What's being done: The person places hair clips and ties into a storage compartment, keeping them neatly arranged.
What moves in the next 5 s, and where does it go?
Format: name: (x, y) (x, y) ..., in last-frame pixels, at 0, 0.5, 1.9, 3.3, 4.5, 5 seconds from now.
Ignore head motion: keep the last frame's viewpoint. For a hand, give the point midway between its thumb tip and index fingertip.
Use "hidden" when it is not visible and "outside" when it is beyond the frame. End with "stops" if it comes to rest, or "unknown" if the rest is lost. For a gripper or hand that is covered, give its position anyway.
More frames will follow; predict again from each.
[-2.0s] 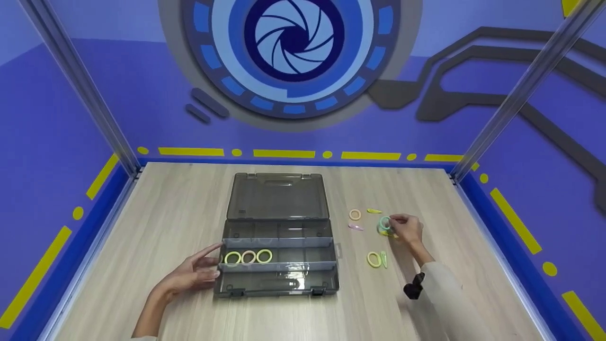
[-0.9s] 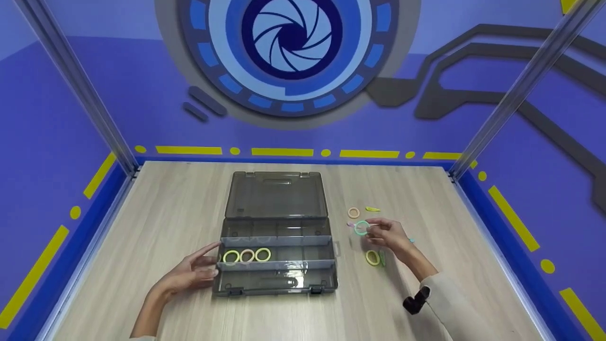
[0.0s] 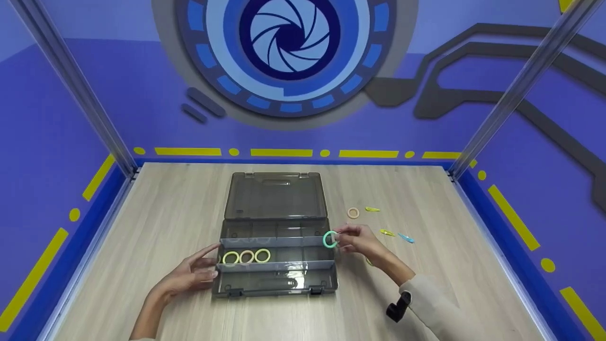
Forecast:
teal hair tie: (330, 240) (315, 242) (283, 253) (278, 256) stops
right hand: (338, 239) (322, 242) (291, 251) (299, 244) (366, 215) (362, 213)

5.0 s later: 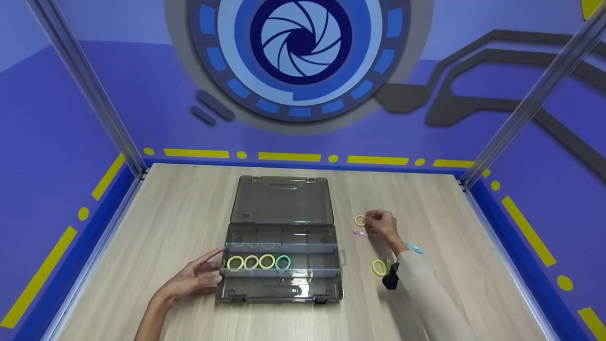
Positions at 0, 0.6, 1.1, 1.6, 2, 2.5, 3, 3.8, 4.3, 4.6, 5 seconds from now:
peach hair tie: (361, 221) (359, 223) (361, 226) (360, 230) (353, 235) (341, 242) (328, 247) (321, 251) (313, 253) (308, 256) (300, 261)
right hand: (369, 220) (364, 223) (367, 225) (367, 229) (361, 234) (347, 241) (334, 247) (328, 253) (320, 253) (314, 256) (307, 260)

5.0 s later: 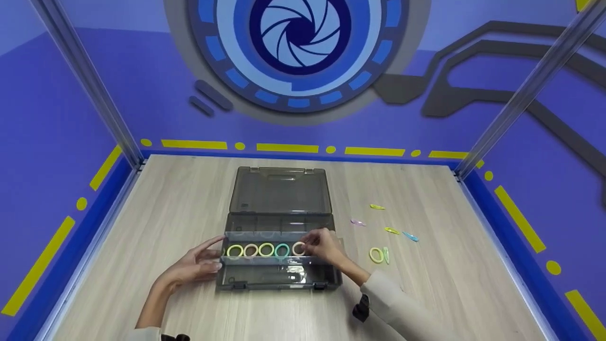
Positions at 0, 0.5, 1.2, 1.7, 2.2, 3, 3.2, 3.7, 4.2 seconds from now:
right hand: (306, 248) (307, 250) (323, 235) (354, 230) (378, 239) (378, 250) (377, 252) (378, 249) (375, 243)

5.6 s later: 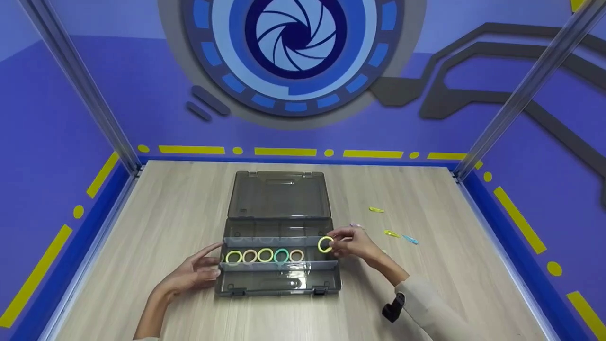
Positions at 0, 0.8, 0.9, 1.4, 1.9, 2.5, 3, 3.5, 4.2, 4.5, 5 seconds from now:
yellow hair tie: (326, 244) (312, 251) stops
light green hair clip: (386, 259) (386, 259) (386, 259) (386, 259) (386, 259) (386, 259) (386, 259) (387, 257) (387, 256) (383, 251) (377, 251)
right hand: (332, 245) (318, 249) (318, 250) (318, 251) (336, 236) (373, 237) (384, 252) (387, 260) (387, 258) (386, 254) (380, 252)

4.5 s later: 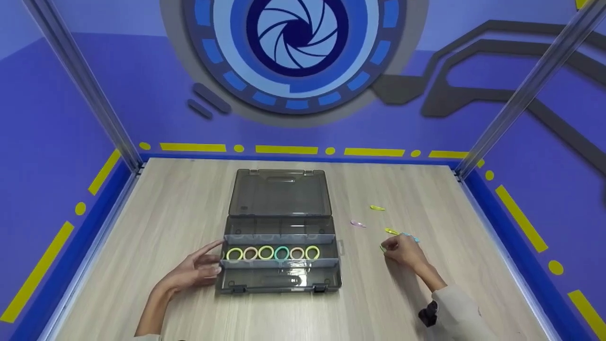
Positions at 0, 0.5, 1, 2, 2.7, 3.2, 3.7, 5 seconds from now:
light green hair clip: (383, 249) (378, 249) (357, 243) (306, 220) (280, 213) (260, 218) (248, 225) (242, 236)
right hand: (387, 253) (381, 250) (361, 244) (310, 223) (284, 217) (265, 220) (255, 228) (253, 233)

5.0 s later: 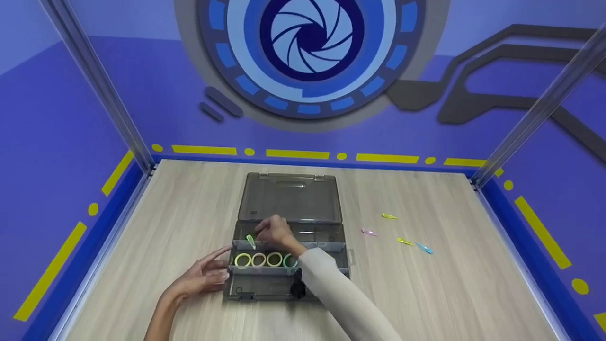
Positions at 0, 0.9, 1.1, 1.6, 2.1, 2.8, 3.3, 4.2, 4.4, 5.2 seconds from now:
pink hair clip: (369, 232) (369, 232) (369, 232) (369, 232) (368, 232) (367, 232) (370, 230) (351, 220) (340, 218) (297, 226)
right hand: (262, 238) (334, 209) (355, 211) (380, 227) (370, 235) (371, 235) (372, 232) (356, 222) (344, 221) (302, 228)

